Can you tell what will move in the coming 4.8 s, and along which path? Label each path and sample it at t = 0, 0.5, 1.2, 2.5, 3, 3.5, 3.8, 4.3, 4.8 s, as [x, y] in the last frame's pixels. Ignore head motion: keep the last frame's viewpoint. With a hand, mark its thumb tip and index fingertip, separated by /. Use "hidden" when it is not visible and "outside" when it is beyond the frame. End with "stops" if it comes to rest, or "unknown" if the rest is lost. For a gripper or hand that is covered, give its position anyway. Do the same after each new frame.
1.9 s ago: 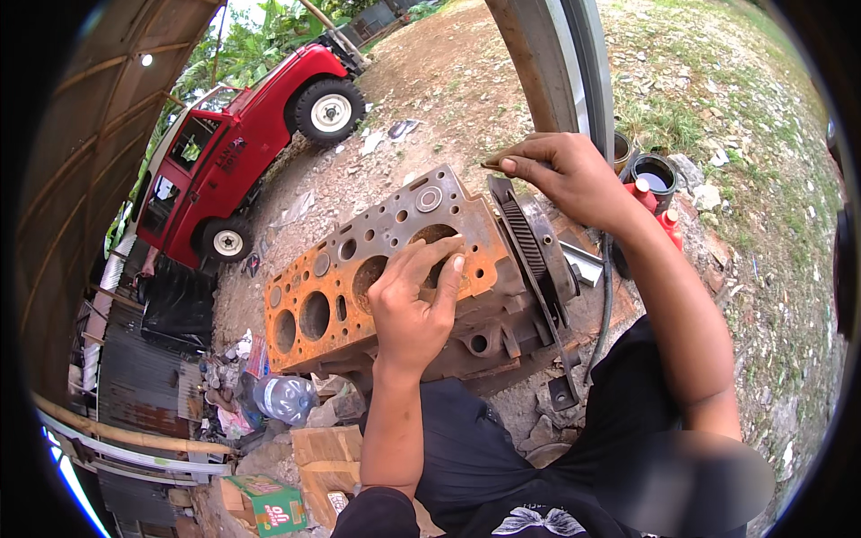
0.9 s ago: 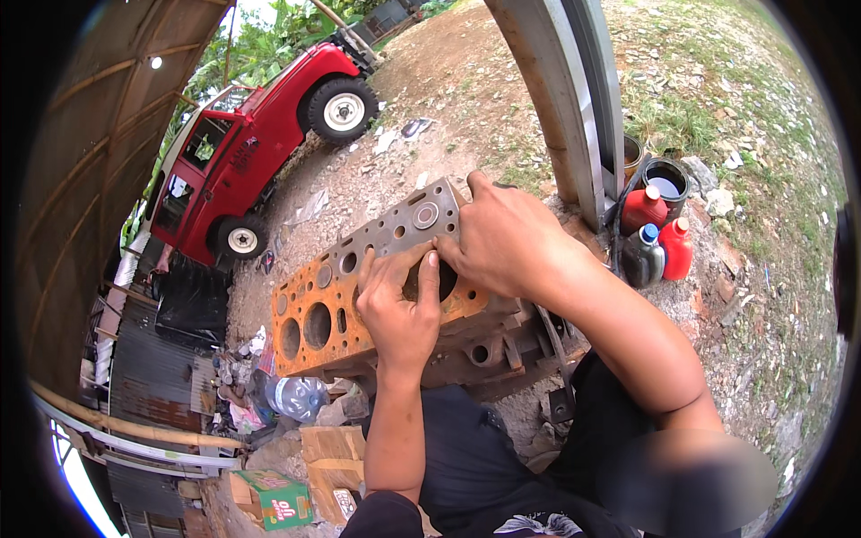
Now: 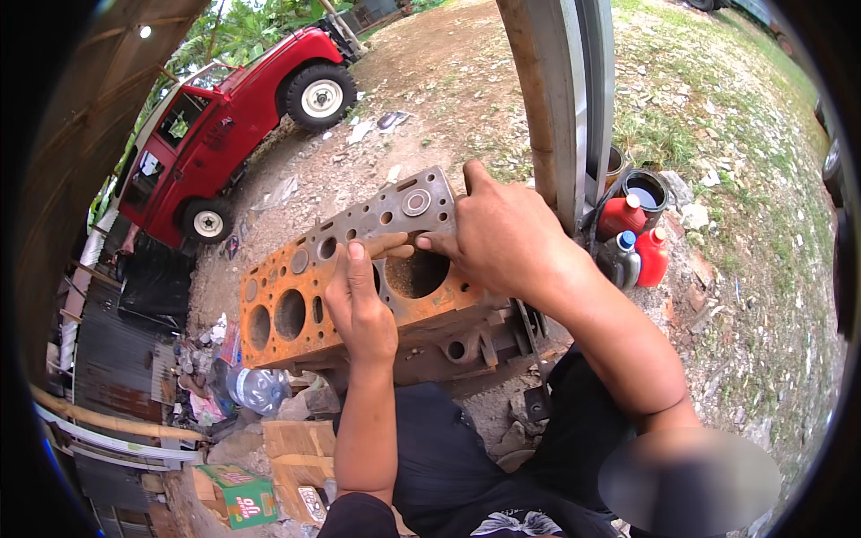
small folded reddish-brown sandpaper: hidden hidden hidden hidden hidden hidden hidden [521, 156] [495, 153]
left hand: [348, 240]/[401, 235] [373, 233]/[406, 233] [354, 234]/[397, 228] [320, 245]/[383, 241] [309, 258]/[375, 244] [302, 261]/[370, 241] [293, 272]/[361, 244] [296, 262]/[361, 244] [303, 259]/[369, 244]
right hand: [421, 238]/[482, 226] [424, 220]/[479, 216] [425, 216]/[477, 220] [424, 217]/[488, 228] [419, 221]/[489, 233] [420, 219]/[483, 229] [459, 194]/[509, 213] [526, 155]/[533, 162] [508, 163]/[506, 156]

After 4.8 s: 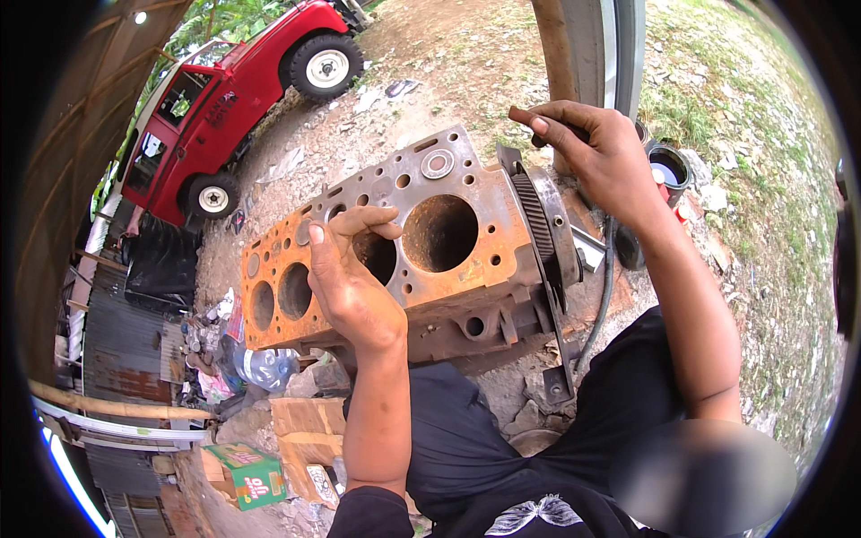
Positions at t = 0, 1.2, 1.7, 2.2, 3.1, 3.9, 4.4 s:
small folded reddish-brown sandpaper: [521, 116] hidden hidden hidden [568, 168] [507, 199] [537, 200]
left hand: [305, 233]/[381, 213] [344, 208]/[426, 210] [343, 211]/[420, 218] [357, 210]/[426, 220] [484, 237]/[487, 225] [498, 213]/[493, 188] [500, 226]/[499, 201]
right hand: [536, 126]/[532, 120] [530, 217]/[520, 195] [536, 225]/[535, 211] [545, 227]/[541, 217] [589, 177]/[559, 156] [521, 193]/[510, 197] [514, 193]/[524, 187]

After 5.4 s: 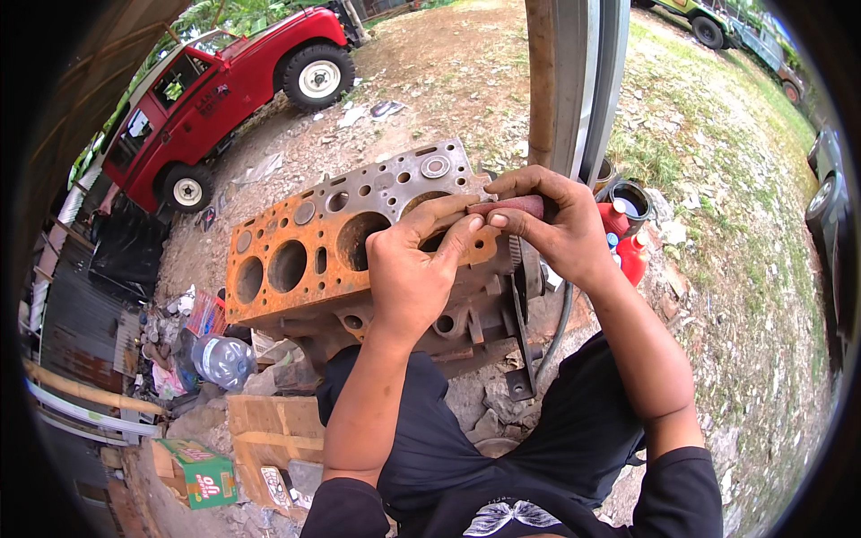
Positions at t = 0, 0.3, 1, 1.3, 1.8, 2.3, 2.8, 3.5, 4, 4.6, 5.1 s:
small folded reddish-brown sandpaper: [509, 207] [493, 209] [503, 212] [499, 212] [505, 214] [506, 227] [511, 213] [499, 184] [512, 190] hidden hidden
left hand: [470, 221]/[472, 198] [463, 218]/[463, 188] [481, 233]/[480, 182] [476, 229]/[476, 185] [475, 229]/[472, 210] [487, 228]/[493, 213] [464, 215]/[464, 206] [441, 197]/[447, 187] [447, 199]/[455, 191] [454, 216]/[455, 212] [473, 223]/[463, 232]
right hand: [492, 214]/[491, 189] [500, 216]/[502, 199] [491, 214]/[496, 175] [492, 221]/[494, 204] [495, 227]/[494, 212] [510, 240]/[506, 228] [510, 220]/[514, 213] [489, 190]/[497, 183] [499, 189]/[509, 180] [488, 180]/[500, 176] [503, 185]/[513, 177]

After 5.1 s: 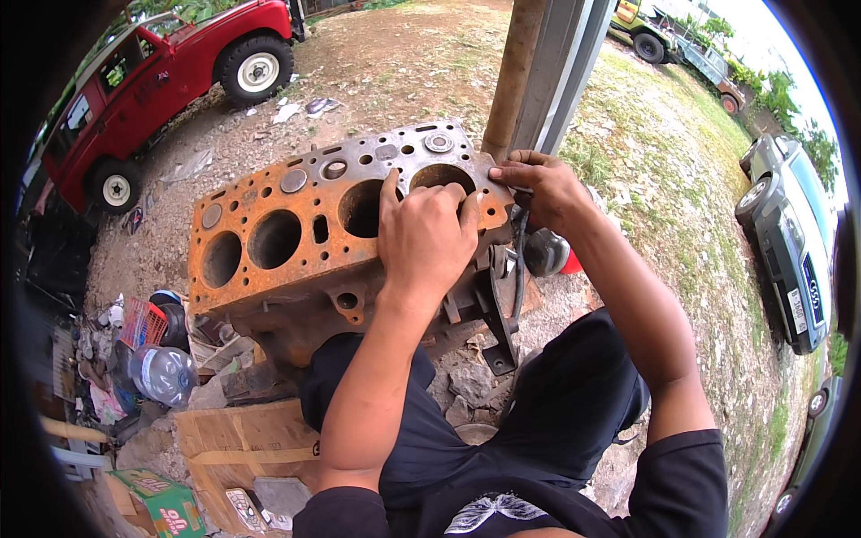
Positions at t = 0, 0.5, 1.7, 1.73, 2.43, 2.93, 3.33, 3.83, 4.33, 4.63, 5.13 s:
small folded reddish-brown sandpaper: hidden hidden [489, 186] [492, 192] [485, 197] [508, 189] [566, 171] hidden hidden hidden hidden
left hand: [473, 196]/[458, 206] [479, 178]/[455, 211] [458, 178]/[441, 216] [458, 180]/[440, 216] [466, 180]/[434, 212] [465, 175]/[436, 209] [460, 181]/[434, 217] [458, 189]/[433, 215] [468, 189]/[442, 214] [469, 182]/[446, 218] [471, 181]/[453, 214]
right hand: [489, 167]/[494, 161] [479, 158]/[488, 146] [475, 186]/[492, 172] [479, 193]/[497, 180] [475, 204]/[489, 188] [500, 193]/[511, 186] [554, 164]/[552, 160] [493, 182]/[486, 165] [507, 230]/[494, 205] [500, 226]/[491, 200] [511, 234]/[501, 206]

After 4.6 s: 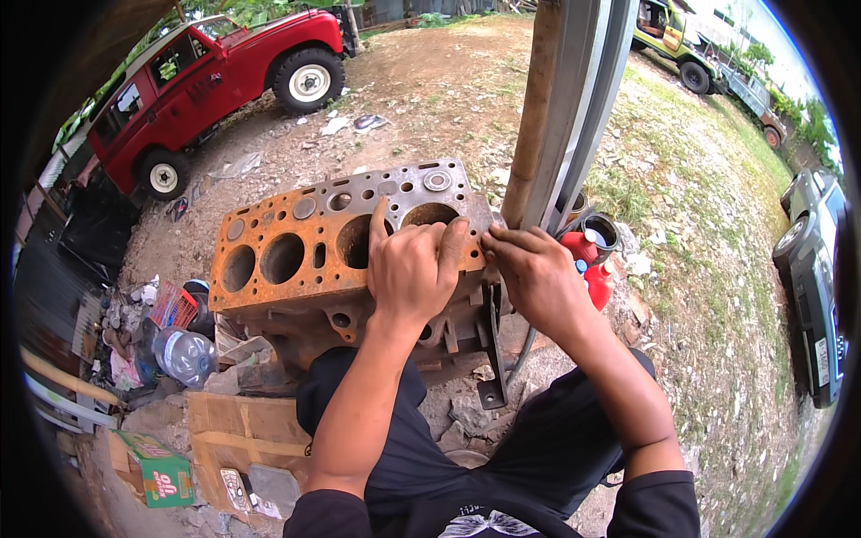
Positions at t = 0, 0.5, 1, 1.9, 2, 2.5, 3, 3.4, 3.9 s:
small folded reddish-brown sandpaper: hidden hidden hidden [536, 208] [522, 217] [508, 206] [487, 193] [493, 188] [489, 180]
left hand: [463, 223]/[445, 254] [463, 223]/[451, 251] [463, 213]/[457, 246] [456, 247]/[443, 257] [457, 248]/[444, 257] [454, 233]/[439, 259] [455, 234]/[443, 253] [463, 235]/[451, 248] [466, 229]/[454, 242]
right hand: [496, 267]/[490, 241] [508, 276]/[500, 247] [509, 266]/[500, 247] [549, 203]/[535, 191] [531, 213]/[516, 201] [498, 209]/[498, 186] [471, 196]/[471, 191] [474, 197]/[478, 190] [475, 191]/[480, 187]

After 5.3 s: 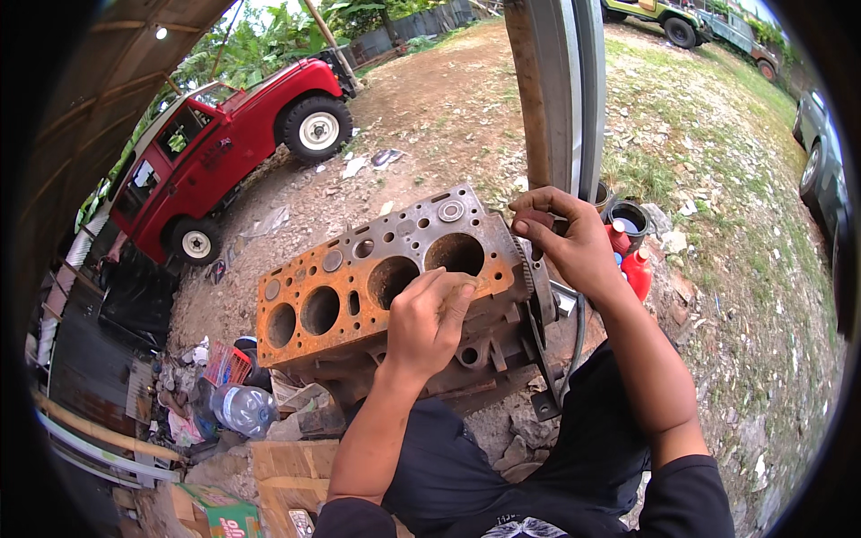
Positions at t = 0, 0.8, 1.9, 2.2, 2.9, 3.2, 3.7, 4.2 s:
small folded reddish-brown sandpaper: [530, 221] [488, 256] [485, 245] [501, 239] [506, 244] [509, 242] [493, 246] [491, 259]
left hand: [468, 282]/[471, 280] [466, 268]/[466, 253] [476, 261]/[474, 236] [478, 265]/[480, 241] [479, 264]/[478, 243] [480, 267]/[479, 245] [472, 261]/[470, 248] [491, 271]/[489, 255]
right hand: [516, 228]/[514, 203] [493, 244]/[484, 242] [480, 253]/[481, 237] [482, 250]/[491, 227] [486, 256]/[492, 240] [487, 257]/[488, 237] [486, 256]/[485, 244] [493, 261]/[493, 251]

